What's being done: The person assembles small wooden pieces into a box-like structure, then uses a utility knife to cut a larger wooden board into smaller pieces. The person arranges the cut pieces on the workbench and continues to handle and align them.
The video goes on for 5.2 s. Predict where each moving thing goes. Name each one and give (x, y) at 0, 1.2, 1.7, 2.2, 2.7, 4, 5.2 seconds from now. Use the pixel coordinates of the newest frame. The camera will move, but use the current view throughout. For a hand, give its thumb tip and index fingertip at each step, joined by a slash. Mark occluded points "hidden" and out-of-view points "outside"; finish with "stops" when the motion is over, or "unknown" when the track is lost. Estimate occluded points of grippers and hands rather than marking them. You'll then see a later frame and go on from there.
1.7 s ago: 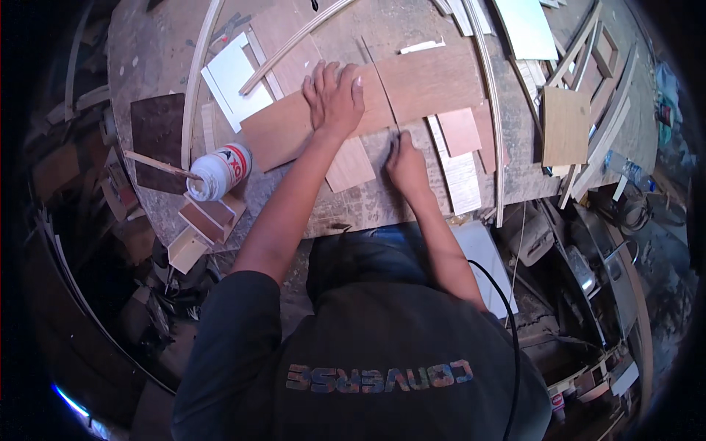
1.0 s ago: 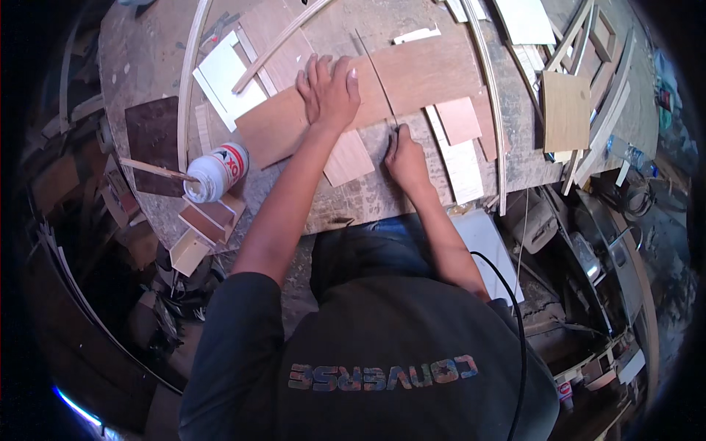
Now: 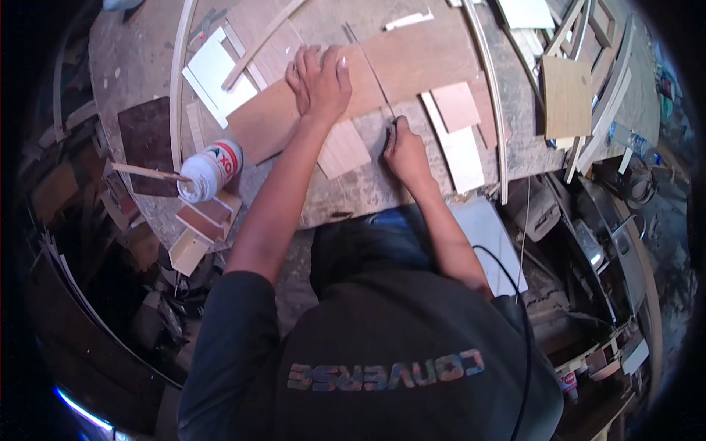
long knife with black handle: (390, 110) (399, 132) (406, 133) (388, 99) (402, 141) (385, 96) (389, 122)
left hand: (345, 64)/(336, 47) (341, 64)/(333, 48) (343, 66)/(335, 49) (339, 62)/(331, 46) (337, 65)/(327, 48) (339, 66)/(330, 49) (354, 76)/(349, 60)
right hand: (391, 129)/(397, 127) (398, 147)/(402, 145) (410, 157)/(412, 153) (392, 134)/(393, 120) (404, 161)/(408, 157) (393, 134)/(390, 118) (386, 151)/(393, 143)

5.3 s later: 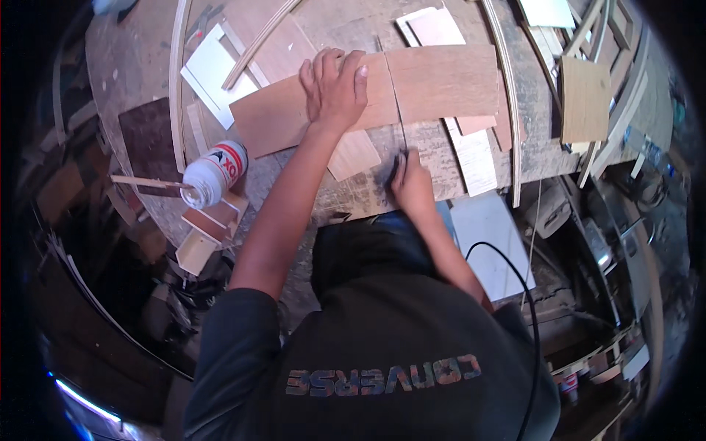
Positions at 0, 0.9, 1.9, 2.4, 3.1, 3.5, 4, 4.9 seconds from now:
long plywood board: (366, 93) (368, 87) (372, 116) (376, 156) (360, 148) (339, 168) (301, 191) (282, 18)
small rectangular plywood piece: hidden hidden hidden hidden hidden (440, 70) (339, 121) (486, 93)
long knife with black handle: (404, 139) (417, 209) (457, 326) stops
left hand: (364, 71)/(358, 54) (364, 69)/(360, 51) (353, 122)/(331, 109) (357, 130)/(339, 139) (326, 109)/(327, 120) (336, 100)/(327, 119) (356, 116)/(339, 107) outside
right hand: (400, 162)/(407, 156) (412, 229)/(419, 226) (509, 154)/(509, 121) (559, 131)/(514, 81) (480, 107)/(458, 75) (418, 116)/(427, 95) (393, 168)/(366, 126) (515, 111)/(498, 101)

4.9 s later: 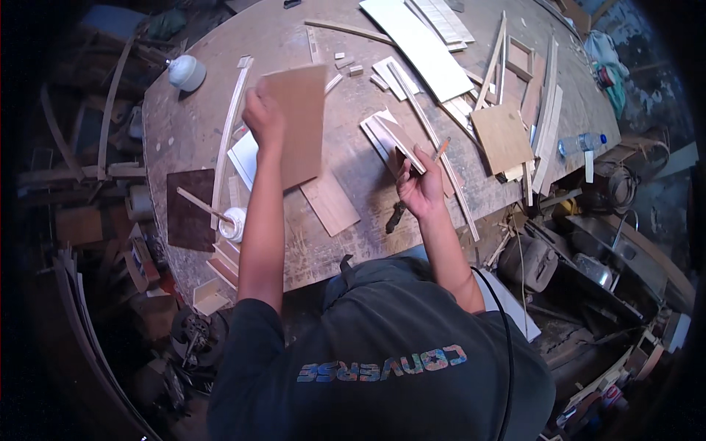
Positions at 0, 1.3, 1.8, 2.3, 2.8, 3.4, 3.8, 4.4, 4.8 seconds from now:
long plywood board: (296, 123) (311, 101) stops
small rectangular plywood piece: (399, 143) (351, 158) (336, 164) (331, 164) (310, 168) (307, 183) (311, 183) (317, 192) (319, 211)
left hand: (260, 85)/(262, 91) (374, 189)/(315, 142) (337, 179)/(302, 145) (291, 177)/(288, 154) (289, 180)/(284, 167) (283, 198)/(290, 178) (293, 199)/(296, 181) (264, 200)/(259, 193) (273, 195)/(287, 192)
right hand: (419, 148)/(407, 145) (380, 154)/(371, 159) (362, 162)/(355, 167) (355, 162)/(349, 171) (340, 155)/(344, 130) (315, 190)/(315, 148) (336, 157)/(321, 137) (347, 152)/(343, 135) (333, 183)/(321, 174)

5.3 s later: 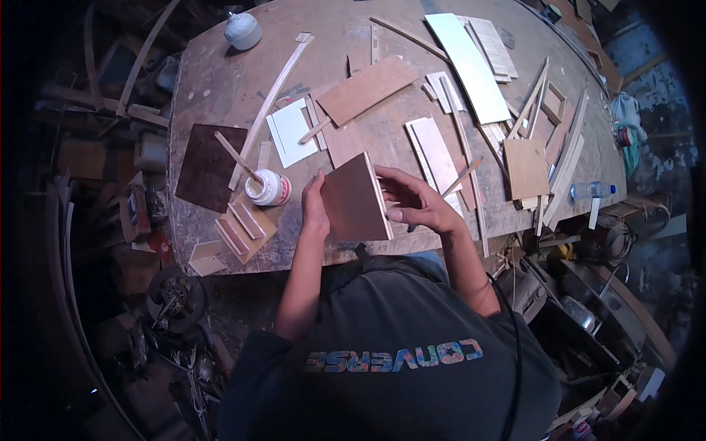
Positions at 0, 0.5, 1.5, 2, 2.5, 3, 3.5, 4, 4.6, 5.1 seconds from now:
small rectangular plywood piece: (355, 201) (352, 216) (372, 200) (377, 197) (378, 199) (374, 195) (383, 188) (399, 191) (382, 192) (372, 192)
left hand: (321, 172)/(333, 175) (329, 178)/(341, 182) (331, 176)/(337, 181) (332, 169)/(348, 175) (327, 172)/(348, 173) (341, 180)/(348, 175) (349, 177)/(363, 182) (307, 198)/(314, 189) (358, 178)/(359, 178) (368, 179)/(337, 160)
right hand: (392, 218)/(372, 171) (380, 181)/(365, 146) (400, 147)/(379, 159) (412, 155)/(400, 164) (418, 157)/(406, 170) (407, 163)/(400, 167) (413, 168)/(411, 168) (417, 179)/(411, 180) (397, 187)/(384, 196) (395, 177)/(387, 182)

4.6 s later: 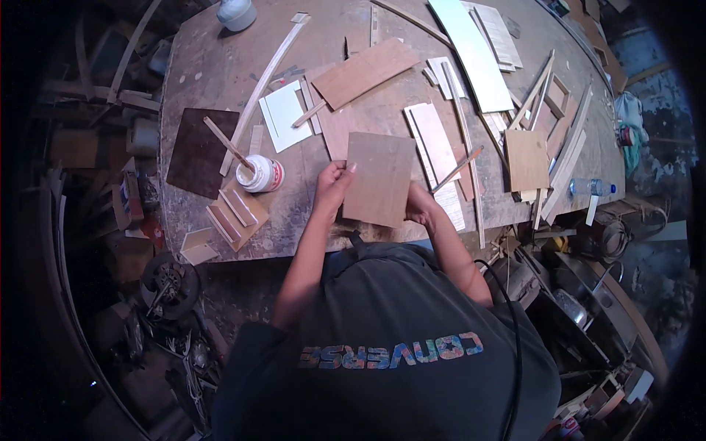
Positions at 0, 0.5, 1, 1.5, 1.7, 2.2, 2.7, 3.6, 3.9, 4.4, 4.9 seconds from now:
small rectangular plywood piece: (378, 179) (368, 179) (371, 181) (372, 183) (372, 183) (378, 177) (368, 168) (379, 157) (363, 160) (359, 178) (359, 177)
left hand: (353, 164)/(354, 164) (364, 165)/(332, 145) (358, 162)/(337, 148) (352, 155)/(333, 149) (360, 157)/(343, 155) (331, 157)/(326, 143) (342, 169)/(347, 164) (339, 177)/(334, 172) (330, 166)/(336, 165) (334, 172)/(337, 172) (347, 178)/(344, 176)
right hand: (394, 174)/(380, 183) (392, 164)/(384, 169) (391, 166)/(384, 167) (389, 168)/(383, 169) (384, 169)/(379, 171) (389, 172)/(387, 171) (398, 185)/(395, 160) (413, 160)/(412, 158) (383, 187)/(388, 181) (388, 181)/(383, 175) (386, 179)/(386, 173)

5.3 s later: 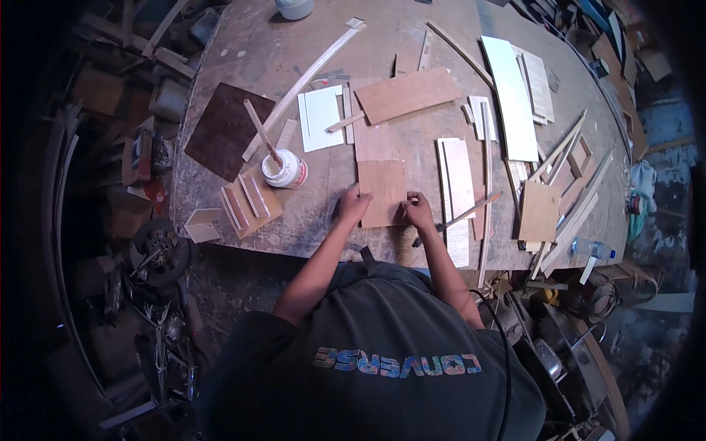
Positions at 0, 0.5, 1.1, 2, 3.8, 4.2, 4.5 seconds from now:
small rectangular plywood piece: (383, 193) (383, 188) (376, 181) (400, 162) hidden hidden (384, 197)
dark brown square board: (228, 131) (228, 131) (233, 130) (121, 126) (412, 170) (455, 188) (470, 199)
left hand: (371, 194)/(369, 188) (344, 210)/(343, 202) (216, 159)/(215, 169) (97, 204)/(100, 198) (436, 215)/(437, 181) (374, 165)/(369, 147) (480, 211)/(488, 180)
right hand: (402, 201)/(406, 196) (403, 198)/(405, 191) (408, 195)/(409, 188) (418, 162)/(416, 170) (477, 192)/(467, 185) (510, 218)/(503, 205) (517, 228)/(511, 215)

